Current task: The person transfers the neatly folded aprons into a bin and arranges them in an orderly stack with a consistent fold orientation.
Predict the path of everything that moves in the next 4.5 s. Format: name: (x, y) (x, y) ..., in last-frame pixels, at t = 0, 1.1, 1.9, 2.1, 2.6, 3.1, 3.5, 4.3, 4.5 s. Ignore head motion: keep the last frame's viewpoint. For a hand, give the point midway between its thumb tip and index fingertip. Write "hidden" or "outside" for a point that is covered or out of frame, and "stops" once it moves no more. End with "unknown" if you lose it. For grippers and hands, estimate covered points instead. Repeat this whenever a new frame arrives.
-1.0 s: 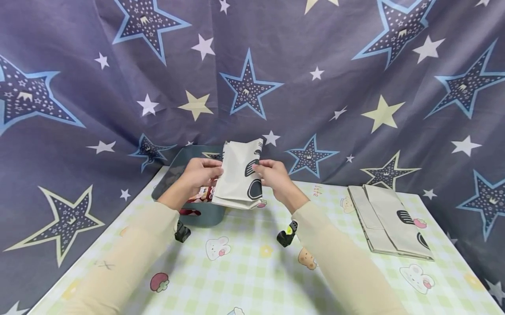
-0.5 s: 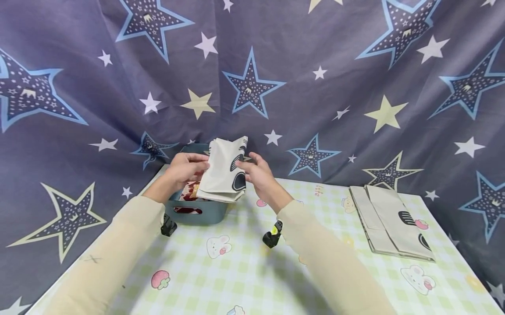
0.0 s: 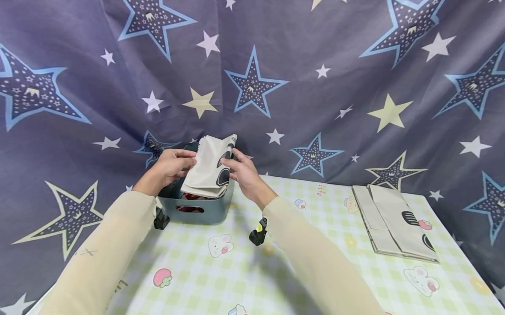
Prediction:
folded cream apron with black utensil print: (210, 167) (208, 182) stops
left hand: (193, 157) (187, 162) (202, 163) (208, 163) (225, 166) (246, 171) (260, 176) (292, 193) (299, 196)
right hand: (223, 153) (223, 162) (229, 165) (233, 166) (247, 172) (267, 178) (284, 181) (328, 187) (342, 189)

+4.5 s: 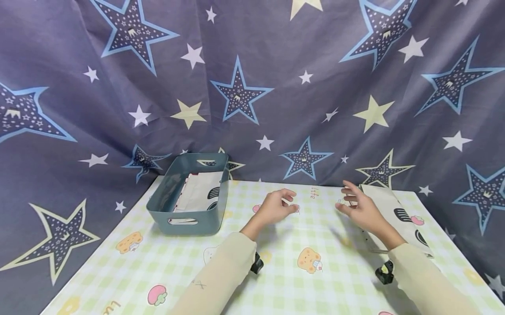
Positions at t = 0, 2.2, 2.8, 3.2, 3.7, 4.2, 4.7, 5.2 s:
folded cream apron with black utensil print: (394, 218) (377, 219) (361, 218) (355, 218) (354, 218) (353, 217) (352, 213) (346, 205)
left hand: (291, 200) (313, 211) (320, 213) (321, 215) (322, 216) (326, 213) (323, 207) (314, 199)
right hand: (332, 190) (389, 217) (372, 215) (367, 215) (367, 219) (364, 216) (360, 210) (354, 200)

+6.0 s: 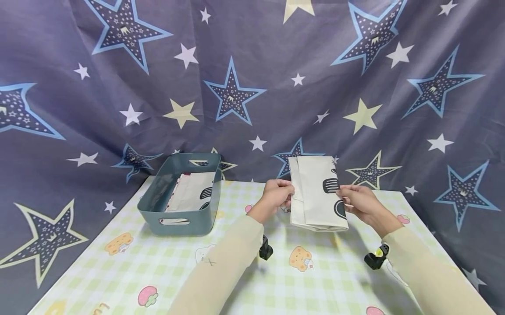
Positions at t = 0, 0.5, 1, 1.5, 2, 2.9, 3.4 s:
folded cream apron with black utensil print: (317, 193) (304, 190) (290, 186) (278, 183) (265, 180) (225, 182) (206, 178)
left hand: (286, 187) (275, 185) (261, 182) (250, 178) (238, 175) (200, 176) (182, 172)
right hand: (328, 189) (316, 186) (304, 184) (292, 181) (280, 178) (244, 177) (226, 174)

